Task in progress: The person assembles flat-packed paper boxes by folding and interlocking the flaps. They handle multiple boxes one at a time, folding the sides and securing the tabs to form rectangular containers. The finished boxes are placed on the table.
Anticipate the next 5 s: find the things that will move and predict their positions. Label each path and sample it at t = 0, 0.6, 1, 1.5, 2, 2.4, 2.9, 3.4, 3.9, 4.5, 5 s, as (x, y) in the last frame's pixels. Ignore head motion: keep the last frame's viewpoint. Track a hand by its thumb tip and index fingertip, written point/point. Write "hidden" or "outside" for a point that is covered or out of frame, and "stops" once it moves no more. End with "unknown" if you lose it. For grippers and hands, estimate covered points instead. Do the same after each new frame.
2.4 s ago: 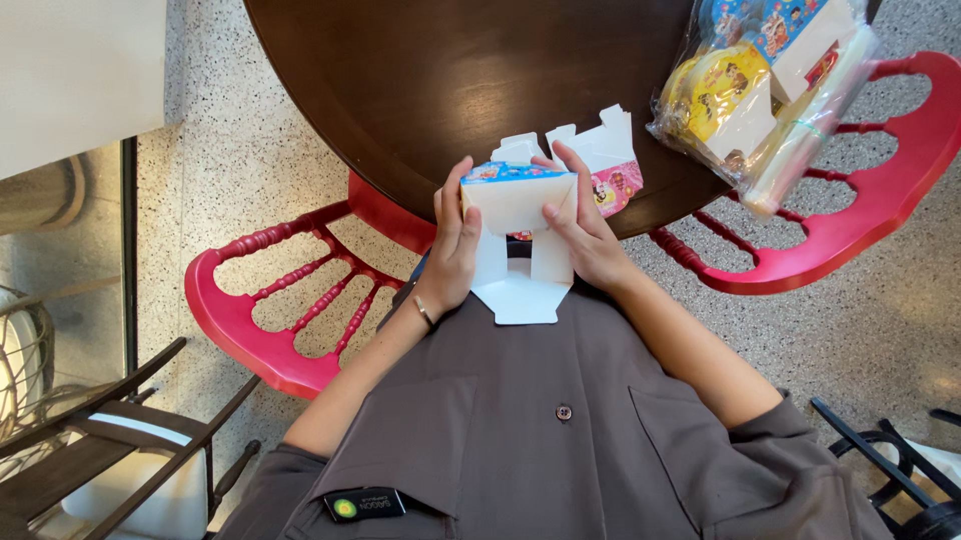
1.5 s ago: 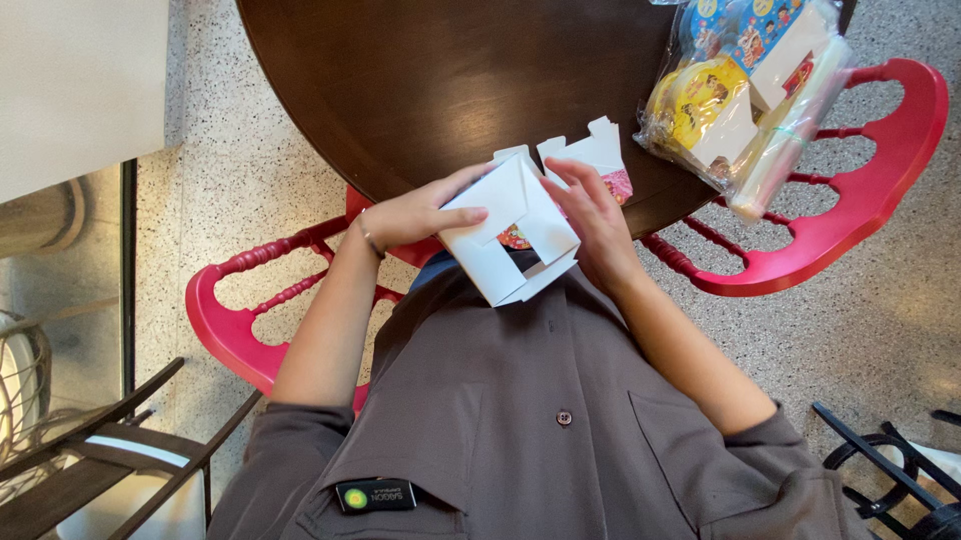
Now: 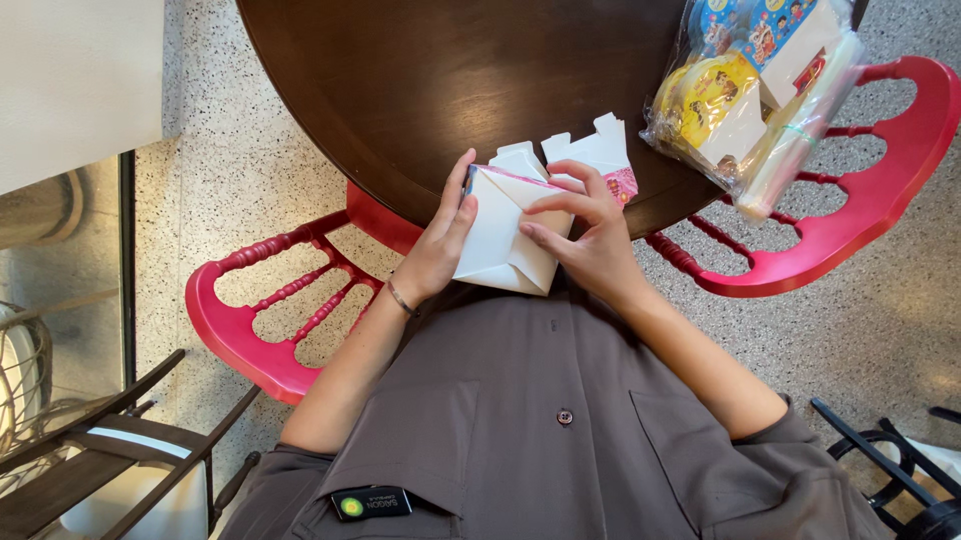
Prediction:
printed paper box with white flaps: (510, 228) (512, 199) (510, 191) (503, 184) (455, 39) (390, 30) stops
printed paper box with white flaps: (583, 159) (583, 159) (583, 159) (583, 159) (583, 159) (583, 159) (566, 185) (595, 183) (594, 183) (623, 180) (638, 153)
left hand: (472, 198)/(471, 154) (479, 200)/(438, 153) (485, 191)/(435, 139) (477, 184)/(424, 120) (336, 177)/(322, 151) (410, 175)/(389, 150) (521, 254)/(530, 168) (517, 257)/(528, 183) (517, 249)/(529, 180) (519, 189)/(519, 185) (497, 142)/(469, 110)
right hand: (527, 231)/(533, 205) (557, 179)/(554, 126) (542, 179)/(556, 120) (560, 173)/(570, 102) (455, 103)/(434, 83) (529, 177)/(525, 152) (568, 223)/(570, 191) (584, 219)/(582, 207) (566, 226)/(587, 177) (649, 178)/(666, 151) (618, 154)/(616, 140)

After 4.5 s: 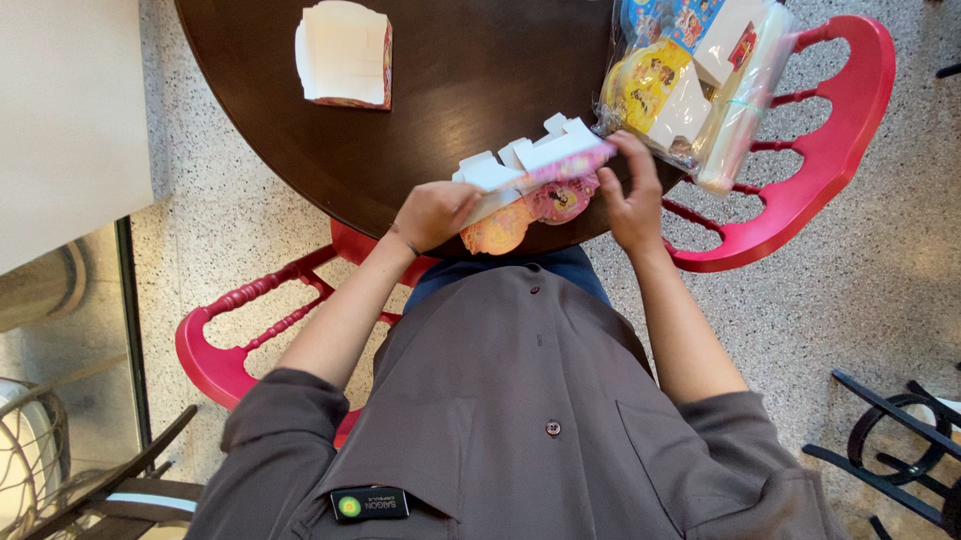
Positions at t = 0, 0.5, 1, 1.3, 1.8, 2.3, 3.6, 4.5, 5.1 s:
printed paper box with white flaps: (535, 174) (519, 141) (480, 182) (488, 176) (474, 183) (461, 188) (450, 210) (478, 224) (484, 187)
left hand: (479, 198)/(479, 195) (443, 158)/(413, 131) (486, 206)/(443, 139) (473, 208)/(450, 158) (465, 206)/(435, 147) (451, 196)/(412, 131) (438, 198)/(445, 161) (446, 249)/(454, 202) (445, 215)/(445, 209)
right hand: (602, 170)/(614, 141) (564, 152)/(562, 139) (503, 184)/(510, 182) (511, 176)/(537, 185) (484, 186)/(503, 163) (482, 190)/(476, 160) (516, 183)/(504, 133) (524, 201)/(516, 184) (554, 195)/(548, 188)

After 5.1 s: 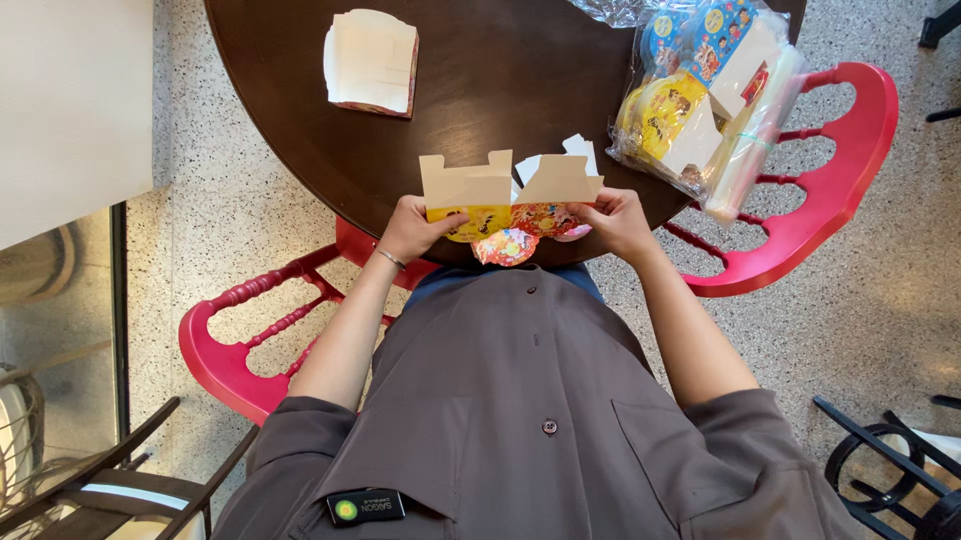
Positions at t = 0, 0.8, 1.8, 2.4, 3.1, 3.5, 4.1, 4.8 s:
printed paper box with white flaps: (510, 195) (497, 205) (489, 230) (487, 223) (492, 241) (495, 239) (493, 249) (490, 256)
left hand: (463, 219)/(462, 212) (464, 190)/(466, 172) (460, 187)/(482, 174) (474, 203)/(477, 204) (462, 196)/(486, 200) (492, 220)/(491, 200) (485, 224)/(493, 219) (476, 237)/(484, 230)
right hand: (571, 208)/(565, 200) (542, 175)/(540, 163) (516, 195)/(490, 172) (513, 196)/(501, 190) (527, 193)/(496, 187) (511, 210)/(496, 193) (493, 216)/(491, 204) (488, 235)/(467, 217)

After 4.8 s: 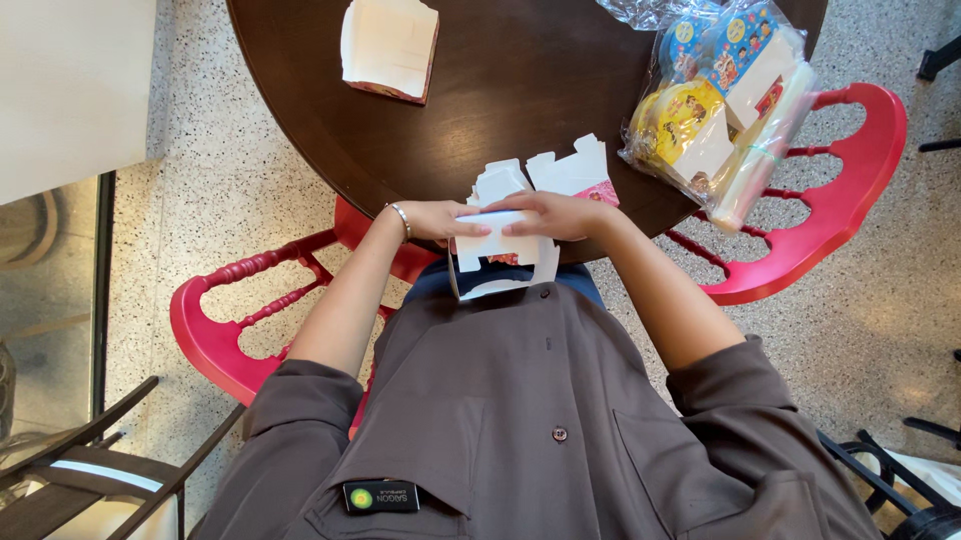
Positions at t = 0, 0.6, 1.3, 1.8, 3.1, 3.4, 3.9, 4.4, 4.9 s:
printed paper box with white flaps: (502, 252) (502, 241) (499, 241) (507, 216) (512, 210) (523, 211) stops
left hand: (489, 232)/(494, 225) (470, 200)/(482, 184) (506, 213)/(501, 185) (486, 170)/(488, 168) (474, 206)/(497, 172) (488, 210)/(498, 166) (493, 208)/(495, 166) stops
right hand: (503, 231)/(482, 211) (542, 208)/(523, 191) (548, 241)/(541, 191) (539, 210)/(527, 167) (532, 211)/(524, 157) (550, 189)/(531, 154) (541, 210)/(531, 156) (539, 207)/(533, 161) (535, 202)/(524, 158)

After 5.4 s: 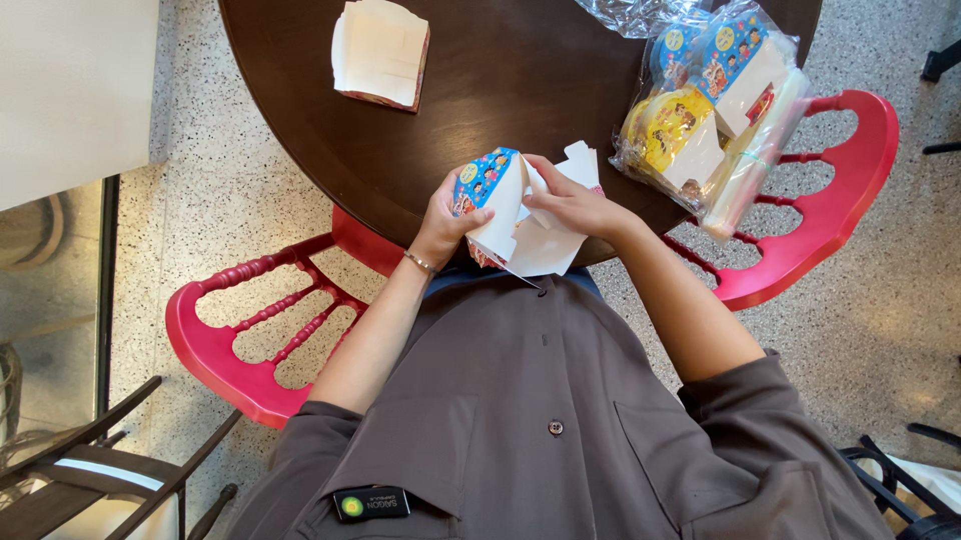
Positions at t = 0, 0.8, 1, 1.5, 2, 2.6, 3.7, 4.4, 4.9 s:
left hand: (491, 212)/(483, 168) (472, 182)/(470, 161) (463, 205)/(454, 181) (502, 216)/(474, 175) (488, 210)/(476, 196) (493, 204)/(467, 180) (493, 218)/(490, 212) stops
right hand: (521, 200)/(513, 160) (537, 200)/(533, 170) (541, 199)/(546, 173) (530, 208)/(537, 187) (508, 203)/(497, 190) (502, 201)/(491, 189) (544, 236)/(538, 223) (531, 223)/(537, 233) (518, 220)/(534, 223)

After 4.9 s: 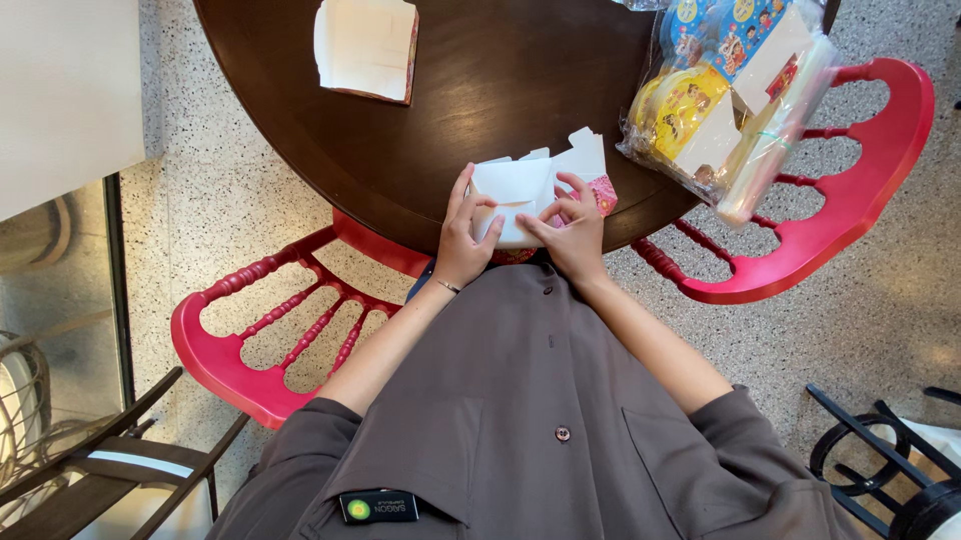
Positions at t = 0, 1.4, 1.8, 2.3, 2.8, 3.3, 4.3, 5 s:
printed paper box with white flaps: (512, 204) (496, 185) (511, 171) (516, 144) (515, 136) (512, 150) (490, 167) (482, 170)
left hand: (501, 217)/(492, 206) (493, 204)/(492, 175) (484, 190)/(454, 148) (487, 176)/(450, 118) (484, 157)/(456, 118) (482, 177)/(446, 130) (484, 189)/(428, 134) (460, 181)/(421, 138)
right hand: (521, 218)/(539, 221) (529, 194)/(538, 154) (543, 179)/(555, 143) (547, 165)/(572, 115) (551, 148)/(571, 103) (537, 167)/(552, 128) (523, 162)/(528, 117) (518, 162)/(521, 124)

